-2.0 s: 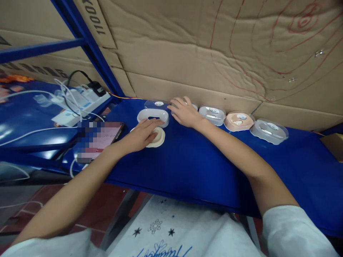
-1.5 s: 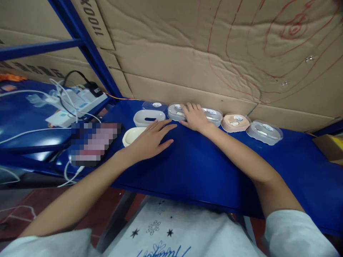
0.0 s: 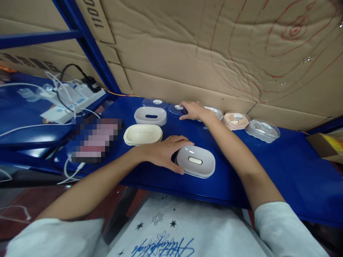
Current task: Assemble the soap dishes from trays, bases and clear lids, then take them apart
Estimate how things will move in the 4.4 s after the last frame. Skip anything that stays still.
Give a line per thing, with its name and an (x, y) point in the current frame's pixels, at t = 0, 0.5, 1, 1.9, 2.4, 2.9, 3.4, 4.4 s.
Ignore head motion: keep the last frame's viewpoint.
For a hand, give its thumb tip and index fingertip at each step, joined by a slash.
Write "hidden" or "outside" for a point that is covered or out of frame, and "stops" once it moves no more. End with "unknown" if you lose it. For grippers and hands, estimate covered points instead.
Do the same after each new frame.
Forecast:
gray slotted soap tray: (196, 161) (194, 155) (192, 153) (208, 132) (195, 128) (180, 122) stops
cream soap dish base: hidden hidden hidden (194, 151) (186, 147) (180, 142) (178, 141) (175, 141)
clear soap dish lid: (214, 112) (214, 112) (214, 112) (214, 112) (214, 112) (214, 112) (213, 114) (216, 155)
gray slotted soap tray: (214, 116) (214, 116) (214, 116) (214, 116) (214, 116) (214, 116) (214, 118) (215, 162)
left hand: (183, 175)/(195, 146) (187, 170)/(198, 140) (185, 168)/(196, 138) (183, 162)/(198, 145) (184, 158)/(187, 153) (181, 152)/(184, 145) (179, 152)/(184, 145) (210, 171)/(214, 140)
right hand: (180, 117)/(180, 106) (195, 170)/(190, 142) (189, 168)/(188, 149) (207, 142)/(213, 124) (190, 137)/(194, 123) (178, 129)/(175, 123) (188, 117)/(185, 110) (226, 172)/(215, 148)

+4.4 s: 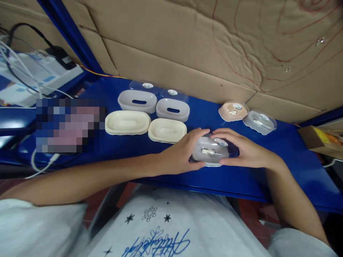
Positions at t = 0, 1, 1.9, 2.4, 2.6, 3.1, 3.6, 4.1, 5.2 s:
clear soap dish lid: (212, 147) (208, 118) (198, 104) (202, 103) stops
gray slotted soap tray: (210, 153) (212, 170) (213, 170) (212, 168) (213, 158) (215, 152) (228, 132) (218, 131) (205, 117)
cream soap dish base: hidden hidden hidden hidden hidden (212, 160) (210, 161) (209, 154) (205, 142)
left hand: (204, 163)/(210, 131) (201, 181)/(205, 167) (203, 183)/(207, 166) (199, 183)/(212, 155) (204, 177)/(211, 142) (203, 173)/(210, 136) (200, 172)/(209, 156) (198, 164)/(200, 153) (193, 151)/(194, 144)
right hand: (221, 164)/(211, 139) (209, 128)/(208, 114) (198, 111)/(198, 98) (218, 166)/(211, 156) (209, 180)/(204, 147) (213, 170)/(206, 144) (227, 144)/(226, 131) (219, 143)/(216, 133) (222, 136)/(221, 123)

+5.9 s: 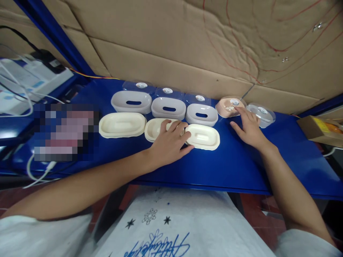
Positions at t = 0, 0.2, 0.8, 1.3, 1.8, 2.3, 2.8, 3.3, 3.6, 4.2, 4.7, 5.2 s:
clear soap dish lid: (232, 104) (230, 106) (231, 109) (232, 114) (214, 143) (231, 138) (231, 117) (228, 113) (225, 106) stops
peach slotted soap tray: (230, 109) (229, 110) (230, 113) (230, 118) (211, 145) (209, 159) (209, 169) (210, 170) (210, 169) (205, 155) (209, 153) (210, 152)
left hand: (191, 144)/(188, 138) (191, 145)/(190, 137) (194, 156)/(198, 147) (195, 156)/(199, 144) (204, 171)/(202, 118) (203, 186)/(211, 129) (200, 197)/(222, 157) (199, 197)/(218, 162) (199, 196)/(219, 162) (204, 181)/(206, 127) (205, 184)/(208, 130) (202, 186)/(203, 124)
right hand: (230, 123)/(233, 107) (231, 124)/(232, 107) (232, 121)/(239, 110) (227, 125)/(236, 109) (215, 165)/(221, 128) (234, 164)/(230, 122) (228, 125)/(236, 112) (232, 122)/(229, 121) (226, 125)/(223, 119) (212, 183)/(202, 145) (220, 178)/(206, 145) (219, 178)/(209, 145)

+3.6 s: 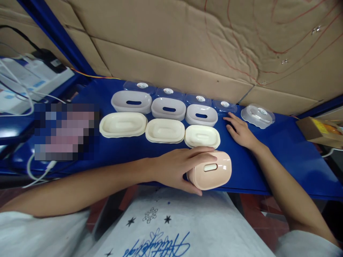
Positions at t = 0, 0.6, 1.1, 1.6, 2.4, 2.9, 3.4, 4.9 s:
peach slotted soap tray: (211, 169) (206, 155) (209, 153) (210, 152) (237, 124) (231, 120) stops
cream soap dish base: hidden hidden (205, 170) (209, 170) (209, 172) (210, 173) (211, 164) (237, 142)
left hand: (200, 196)/(219, 162) (204, 180)/(207, 127) (205, 184)/(209, 131) (202, 186)/(203, 125) (204, 197)/(217, 158) (201, 200)/(214, 165) (203, 190)/(214, 151) (198, 162)/(200, 159)
right hand: (226, 125)/(223, 119) (212, 183)/(202, 145) (220, 178)/(206, 145) (219, 178)/(209, 145) (237, 134)/(235, 124) (234, 131)/(230, 126) (228, 148)/(222, 132) (239, 153)/(233, 133)

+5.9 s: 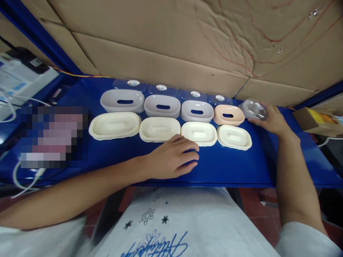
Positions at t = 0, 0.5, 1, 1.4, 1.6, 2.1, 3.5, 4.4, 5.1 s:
clear soap dish lid: (255, 109) (247, 108) (231, 137) (252, 108) (247, 109) (246, 108) (250, 105) stops
gray slotted soap tray: (252, 111) (239, 110) (205, 152) (209, 162) (208, 163) (209, 172) (212, 147) (264, 113) (260, 124)
left hand: (196, 162)/(196, 162) (199, 164)/(200, 118) (200, 181)/(206, 132) (197, 192)/(210, 142) (197, 188)/(212, 144) (195, 201)/(210, 151) (201, 175)/(205, 126) (195, 198)/(208, 149) unknown
right hand: (247, 119)/(257, 103) (234, 131)/(261, 97) (220, 160)/(228, 120) (246, 113)/(251, 103) (243, 116)/(246, 106) (245, 114)/(247, 106) (214, 171)/(214, 142) (259, 115)/(265, 106) (257, 131)/(260, 118)

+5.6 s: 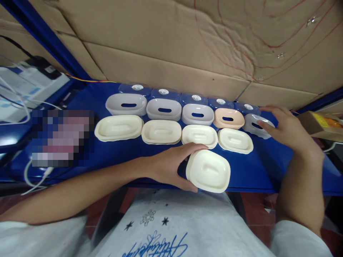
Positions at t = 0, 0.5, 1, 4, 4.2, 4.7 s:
cream soap dish base: (208, 171) (207, 156) (209, 155) (269, 146) (268, 145) (268, 152)
left hand: (195, 197)/(209, 149) (202, 181)/(207, 136) (202, 181)/(208, 134) (197, 175)/(210, 160) (196, 175)/(208, 161) (195, 174)/(204, 165)
right hand: (256, 123)/(257, 111) (210, 180)/(204, 148) (213, 170)/(206, 148) (259, 135)/(260, 127) (257, 139)/(256, 127) (253, 141)/(257, 125)

